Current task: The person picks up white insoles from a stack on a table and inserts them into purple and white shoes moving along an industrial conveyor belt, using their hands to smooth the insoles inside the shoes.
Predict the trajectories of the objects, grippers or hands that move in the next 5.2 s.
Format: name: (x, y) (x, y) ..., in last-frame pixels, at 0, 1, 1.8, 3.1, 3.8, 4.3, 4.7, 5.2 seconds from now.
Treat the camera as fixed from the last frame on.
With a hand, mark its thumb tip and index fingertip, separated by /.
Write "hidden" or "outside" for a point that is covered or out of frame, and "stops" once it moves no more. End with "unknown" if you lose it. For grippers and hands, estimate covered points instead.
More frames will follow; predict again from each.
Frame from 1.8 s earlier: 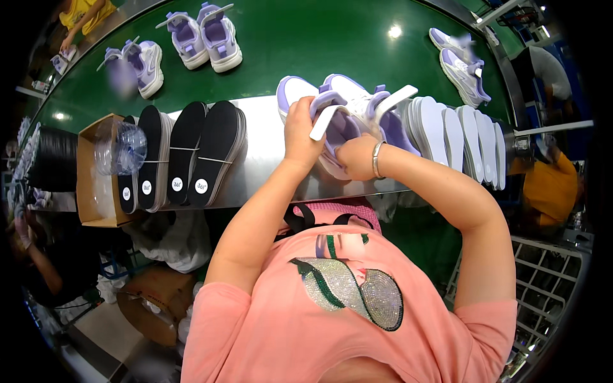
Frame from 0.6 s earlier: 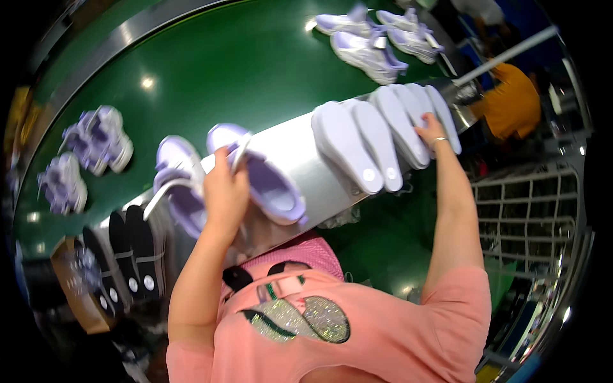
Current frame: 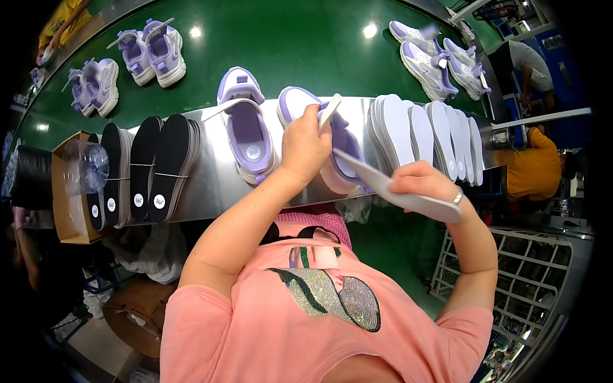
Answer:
purple and white sneaker: (246, 126) (246, 126) (246, 126) (246, 126) (208, 46) (177, 46) stops
purple and white sneaker: (324, 139) (326, 138) (332, 140) (343, 144) (254, 66) (225, 33) stops
purple and white sneaker: (427, 71) (427, 71) (427, 71) (427, 71) (427, 71) (427, 71) (398, 57) (360, 31)
purple and white sneaker: (415, 38) (415, 38) (415, 38) (415, 38) (415, 38) (415, 38) (406, 36) (376, 16)
white insole: (397, 190) (346, 145) (351, 147) (361, 154) (238, 78) (240, 34) stops
left hand: (324, 124)/(318, 111) (329, 125)/(324, 113) (332, 124)/(327, 111) (332, 130)/(314, 108) (234, 56)/(218, 61) (285, 143)/(283, 125) (284, 145)/(281, 129) (290, 136)/(282, 120)
right hand: (395, 185)/(397, 195) (344, 160)/(349, 159) (355, 169)/(358, 166) (361, 192)/(363, 186) (361, 128)/(361, 109) (440, 84)/(446, 80) (432, 62)/(437, 57) (397, 48)/(400, 46)

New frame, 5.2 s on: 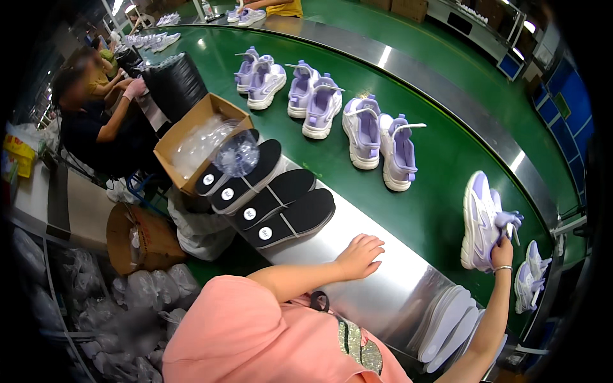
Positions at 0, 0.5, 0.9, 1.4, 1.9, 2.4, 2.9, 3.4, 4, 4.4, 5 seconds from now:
purple and white sneaker: (480, 222) (373, 269) (374, 281) (375, 270) (374, 274) (374, 279) (374, 270) (375, 268) (380, 273) (372, 277) (369, 252)
purple and white sneaker: (498, 213) (407, 273) (414, 284) stops
white insole: hidden hidden (453, 327) (443, 315) (383, 301) (385, 297) (380, 283) (382, 286) (384, 290) (373, 297) (366, 264)
left hand: (378, 264)/(383, 249) (389, 291)/(386, 250) (400, 267)/(406, 255) (387, 238)/(387, 240) (387, 256)/(392, 242) (383, 263)/(392, 251) (385, 269)/(387, 251) (381, 267)/(386, 249) (385, 269)/(392, 251) (368, 277)/(375, 262) (376, 229)/(382, 219)
right hand: (496, 243)/(499, 242) (404, 293)/(412, 294) (442, 321)/(452, 319) (438, 314)/(449, 316) (388, 330)/(392, 329) (383, 314)/(398, 304) (380, 294)/(382, 290) (376, 289)/(376, 276) (377, 316)/(381, 309) (379, 323)/(385, 309) (379, 307)/(388, 296)

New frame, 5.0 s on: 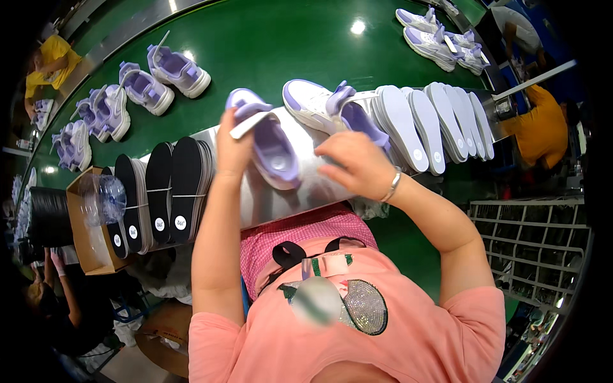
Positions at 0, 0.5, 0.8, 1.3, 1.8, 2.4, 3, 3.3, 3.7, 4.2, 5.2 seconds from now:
purple and white sneaker: (264, 140) (252, 136) stops
purple and white sneaker: (333, 115) (328, 136) (329, 136) (334, 141) (329, 142) (333, 143) (331, 142) (332, 142) (332, 143) (330, 145) (337, 144)
white insole: (273, 151) (259, 148) stops
white insole: (426, 126) (426, 126) (421, 124) (426, 122) (392, 169) (361, 150) (348, 147) (348, 149) (347, 151) (347, 153) (356, 152)
left hand: (252, 119)/(249, 106) (330, 130)/(320, 104) (322, 127)/(313, 104) (323, 113)/(310, 99) (327, 118)/(316, 110) (328, 125)/(317, 116) (331, 126)/(320, 117) (331, 125)/(321, 116) (330, 124)/(320, 114) (322, 136)/(312, 126) (332, 126)/(332, 126)
right hand: (324, 170)/(321, 153) (389, 150)/(393, 131) (421, 139)/(435, 122) (424, 134)/(439, 119) (384, 168)/(389, 174) (382, 171)/(386, 161) (351, 159)/(354, 159) (355, 166)/(355, 163) (359, 164)/(358, 161) (364, 180)/(358, 171) (367, 183)/(367, 176)

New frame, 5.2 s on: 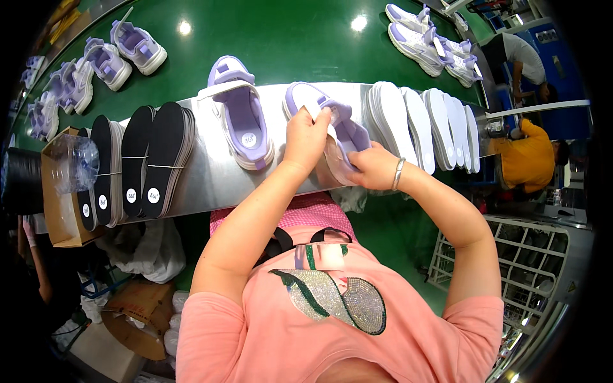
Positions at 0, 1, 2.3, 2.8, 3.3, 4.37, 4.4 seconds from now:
purple and white sneaker: (240, 114) (240, 114) (248, 114) (249, 108) (205, 52) (174, 45) (174, 45)
purple and white sneaker: (329, 132) (328, 137) (312, 126) (293, 123) (258, 70) (220, 41) (220, 41)
purple and white sneaker: (417, 48) (417, 48) (417, 48) (417, 48) (417, 48) (391, 48) (392, 47)
white insole: (347, 144) hidden (323, 141) (305, 136) (249, 73) hidden hidden
left hand: (327, 113)/(325, 112) (370, 124)/(350, 94) (237, 79)/(236, 84) (277, 144)/(246, 111) (238, 58)/(220, 26) (300, 127)/(300, 112) (300, 126)/(300, 111)
right hand: (353, 177)/(354, 170) (383, 116)/(375, 113) (339, 146)/(338, 136) (321, 145)/(324, 138) (346, 138)/(343, 126) (413, 49)/(411, 47) (410, 49)/(409, 49)

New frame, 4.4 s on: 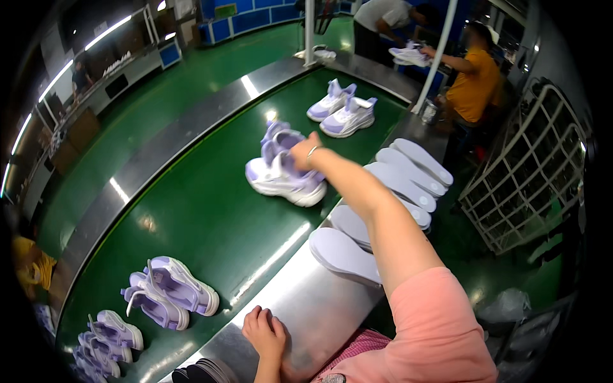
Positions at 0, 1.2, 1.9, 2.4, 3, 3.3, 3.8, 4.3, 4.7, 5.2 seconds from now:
purple and white sneaker: (285, 180) (267, 334) (267, 348) (264, 355) (264, 349) (265, 347) (274, 351) (263, 356) (268, 354) (273, 341)
purple and white sneaker: (279, 142) (284, 299) (273, 280) (282, 324) stops
white insole: hidden hidden hidden (382, 236) (379, 211) (376, 200) (318, 313) (267, 348) (284, 359) hidden
left hand: (275, 321)/(266, 311) (235, 321)/(227, 312) (228, 321)/(236, 311) (224, 334)/(234, 331) (250, 345)/(227, 338) (249, 346)/(229, 339) (249, 342)/(241, 334) (262, 340)/(245, 334) (267, 340)/(247, 333) (270, 339)/(250, 330)
right hand: (300, 164)/(300, 160) (246, 322)/(240, 311) (237, 317)/(240, 312) (338, 271)/(338, 261) (373, 224)/(376, 208) (381, 214)/(383, 199) (360, 304)/(360, 301) (293, 348)/(296, 340) (314, 347)/(316, 340) (301, 329)/(299, 325)

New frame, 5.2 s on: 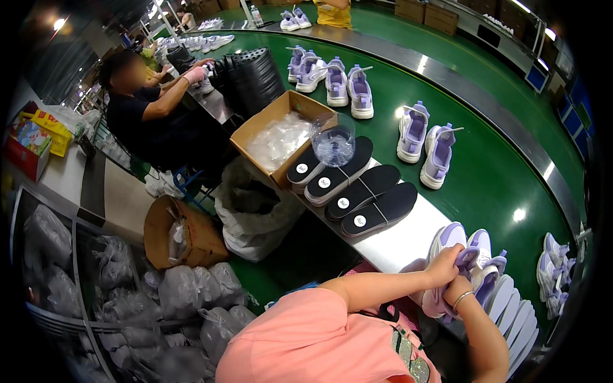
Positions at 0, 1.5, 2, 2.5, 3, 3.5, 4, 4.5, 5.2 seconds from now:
purple and white sneaker: (445, 268) (445, 271) (452, 270) (443, 238) stops
purple and white sneaker: (484, 263) (484, 263) (484, 263) (469, 278) (464, 282) (461, 296) (458, 291) (453, 277) (457, 278)
white insole: hidden (443, 288) (449, 286) (442, 250) stops
left hand: (454, 266)/(462, 249) (442, 264)/(447, 247) (449, 261)/(458, 246) (464, 275)/(480, 246) (469, 275)/(481, 255) (467, 283)/(481, 271) (476, 271)/(473, 265) (466, 256)/(466, 249) (468, 263)/(465, 253)
right hand: (446, 289)/(446, 287) (462, 307)/(466, 297) (428, 306)/(433, 299) (456, 311)/(461, 309) (479, 294)/(479, 290) (506, 280)/(509, 268) (475, 281)/(478, 276) (499, 288)/(504, 284) (516, 343)/(522, 346)

